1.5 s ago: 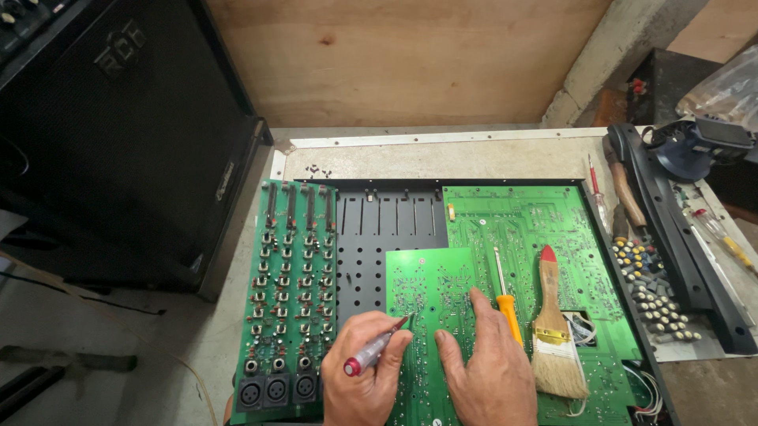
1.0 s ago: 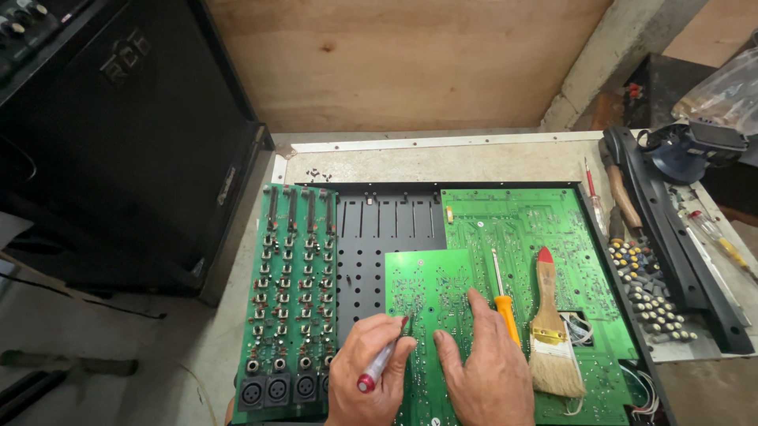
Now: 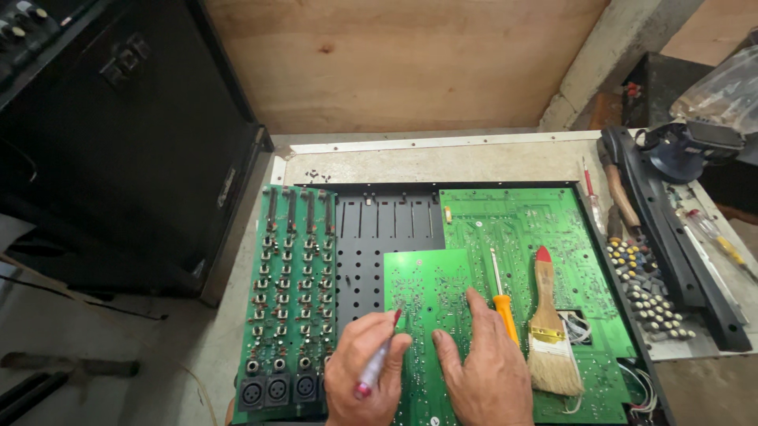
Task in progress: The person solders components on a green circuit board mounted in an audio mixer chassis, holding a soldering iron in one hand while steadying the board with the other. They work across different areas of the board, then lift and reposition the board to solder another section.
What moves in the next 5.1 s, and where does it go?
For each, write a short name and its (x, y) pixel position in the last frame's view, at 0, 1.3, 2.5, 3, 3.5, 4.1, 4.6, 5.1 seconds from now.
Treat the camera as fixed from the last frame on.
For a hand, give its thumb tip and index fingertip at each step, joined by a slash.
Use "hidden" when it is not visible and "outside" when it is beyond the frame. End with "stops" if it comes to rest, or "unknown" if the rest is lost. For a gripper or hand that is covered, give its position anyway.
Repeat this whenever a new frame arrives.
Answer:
clear tester screwdriver with red cap: (378, 359) (402, 371) (387, 362) (378, 350) (380, 352) (395, 360) stops
left hand: (407, 338)/(388, 322) (427, 352)/(405, 343) (415, 342)/(394, 337) (408, 336)/(391, 327) (411, 339)/(396, 328) (423, 344)/(409, 332) (417, 338)/(400, 328) (417, 340)/(404, 330)

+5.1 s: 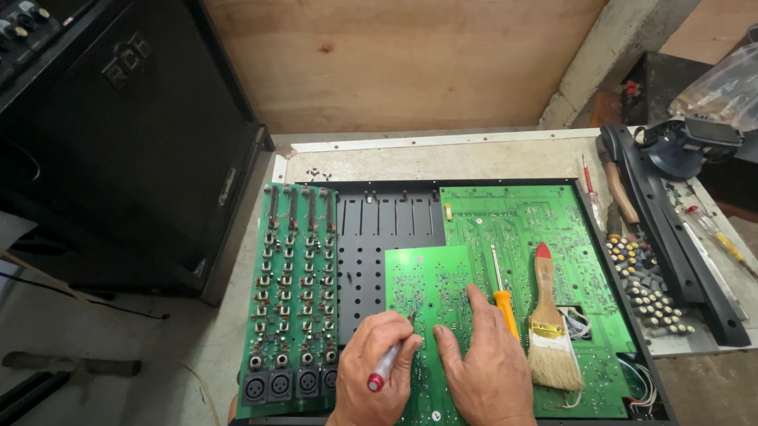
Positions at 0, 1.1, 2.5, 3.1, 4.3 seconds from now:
clear tester screwdriver with red cap: (391, 355) (392, 301) (375, 306) (374, 339) (364, 422)
narrow green circuit board with solder joints: (431, 333) (447, 327) (454, 331) (458, 334) (432, 382)
left hand: (418, 337)/(405, 327) (415, 293)/(405, 286) (399, 297)/(398, 287) (393, 331)/(401, 319) (399, 407)/(381, 385)
right hand: (440, 329)/(476, 282) (454, 302)/(486, 266) (456, 317)/(479, 276) (489, 315)/(493, 278) (440, 388)/(462, 330)

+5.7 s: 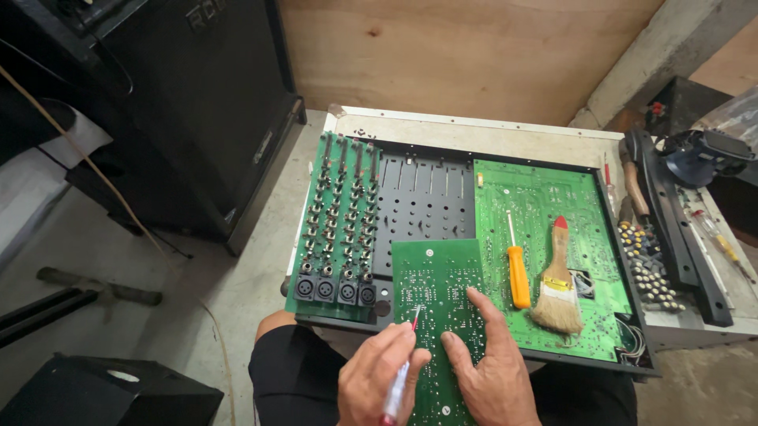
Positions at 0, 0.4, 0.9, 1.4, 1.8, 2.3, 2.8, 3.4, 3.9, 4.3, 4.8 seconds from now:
clear tester screwdriver with red cap: (402, 373) (400, 366) (428, 388) (421, 387) (397, 376) (409, 374) (417, 382) stops
left hand: (429, 353)/(411, 335) (431, 353)/(410, 333) (447, 364)/(433, 351) (439, 356)/(428, 344) (426, 357)/(409, 340) (434, 355)/(419, 340) (442, 362)/(423, 346) (444, 364)/(427, 348) (440, 360)/(422, 344) stops

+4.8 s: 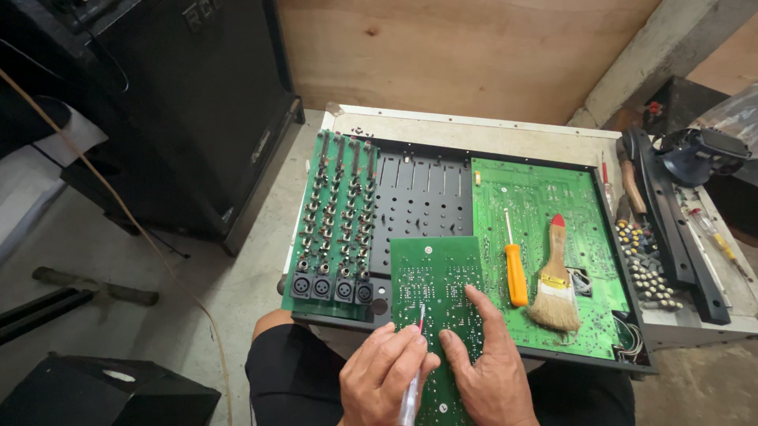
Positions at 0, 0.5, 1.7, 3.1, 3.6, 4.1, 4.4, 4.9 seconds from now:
clear tester screwdriver with red cap: (413, 379) (418, 377) (406, 370) (425, 383) (418, 379) (413, 373) (390, 366) (391, 366)
left hand: (439, 355)/(421, 339) (441, 354)/(425, 337) (432, 351)/(414, 334) (444, 360)/(429, 343) (443, 354)/(425, 337) (440, 352)/(424, 336) (424, 348)/(406, 331) (421, 348)/(405, 334)

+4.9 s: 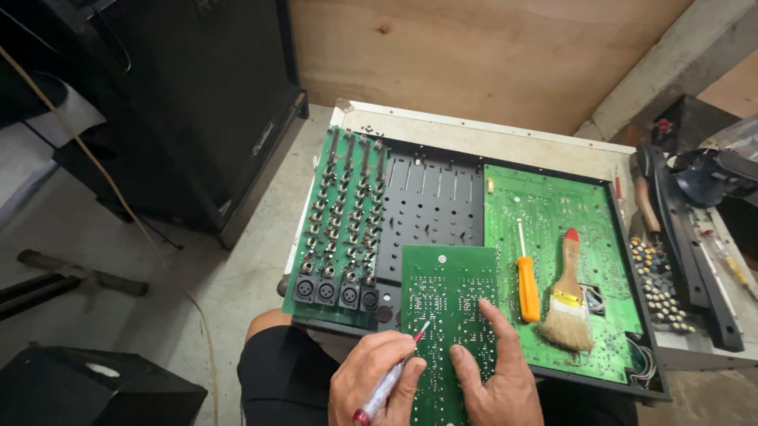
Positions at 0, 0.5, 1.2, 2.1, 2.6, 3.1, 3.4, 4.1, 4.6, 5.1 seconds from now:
clear tester screwdriver with red cap: (391, 376) (369, 371) (364, 340) (361, 318) (351, 313) (360, 311) stops
left hand: (423, 358)/(407, 343) (397, 354)/(390, 343) (393, 333)/(391, 323) (389, 324)/(392, 318) (372, 311)/(380, 306) (386, 315)/(390, 308) stops

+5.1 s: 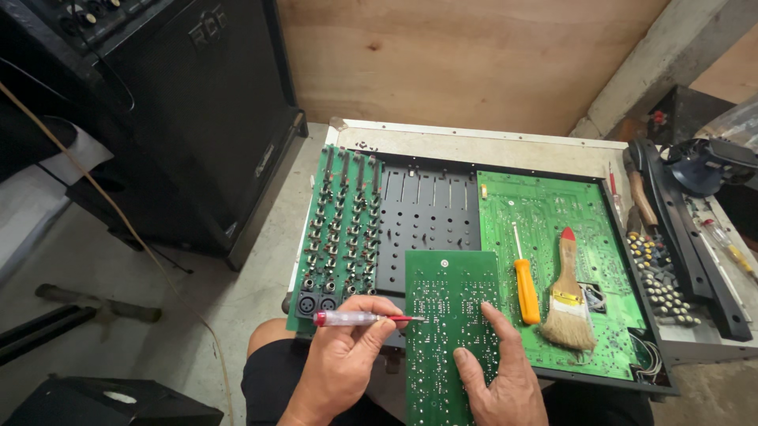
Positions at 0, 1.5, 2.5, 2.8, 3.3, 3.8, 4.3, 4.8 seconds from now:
clear tester screwdriver with red cap: (365, 318) (360, 322) (380, 345) (381, 352) (367, 338) (380, 349) (392, 355) (386, 356)
left hand: (390, 322)/(395, 315) (380, 323)/(389, 317) (408, 339)/(400, 323) (406, 338)/(397, 324) (394, 330)/(393, 320) (406, 339)/(398, 324) (417, 341)/(407, 325) (415, 343)/(400, 327)

